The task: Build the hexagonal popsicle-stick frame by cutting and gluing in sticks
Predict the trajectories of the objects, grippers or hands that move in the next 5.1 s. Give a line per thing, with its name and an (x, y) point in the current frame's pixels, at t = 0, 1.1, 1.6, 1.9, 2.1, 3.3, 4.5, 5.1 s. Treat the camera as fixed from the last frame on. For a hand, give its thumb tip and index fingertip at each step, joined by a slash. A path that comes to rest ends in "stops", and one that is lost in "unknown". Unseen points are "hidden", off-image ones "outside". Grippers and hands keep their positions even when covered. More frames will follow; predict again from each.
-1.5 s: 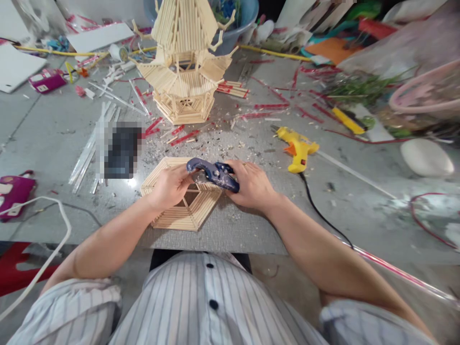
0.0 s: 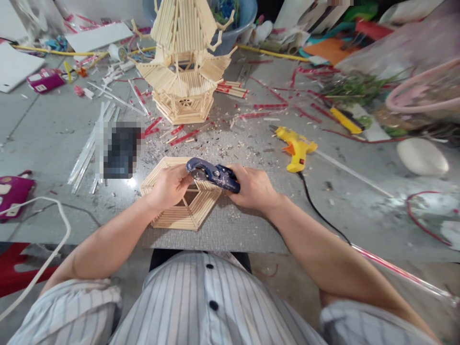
dark blue cutting pliers: (215, 173) (225, 157) (221, 158) (219, 159) (218, 160) (217, 163) (216, 168) (214, 172)
short wooden stick piece: hidden (196, 180) (198, 192) (197, 193) (197, 193) (197, 193) (195, 168) (194, 171)
left hand: (190, 173)/(191, 183) (199, 182)/(200, 183) (196, 195)/(193, 199) (197, 195)/(191, 203) (197, 195)/(191, 202) (197, 195)/(189, 203) (196, 172)/(199, 174) (196, 172)/(199, 174)
right hand: (228, 189)/(224, 172) (231, 175)/(232, 155) (228, 174)/(232, 153) (226, 174)/(231, 153) (225, 175)/(230, 154) (225, 177)/(228, 156) (227, 182)/(224, 155) (224, 186)/(220, 161)

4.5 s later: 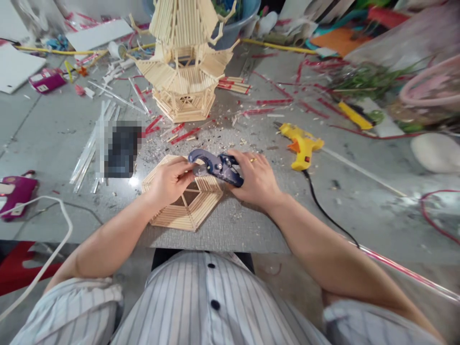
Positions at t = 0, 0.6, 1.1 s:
right hand: (228, 181)/(226, 153) (226, 185)/(222, 159) (226, 185)/(223, 164)

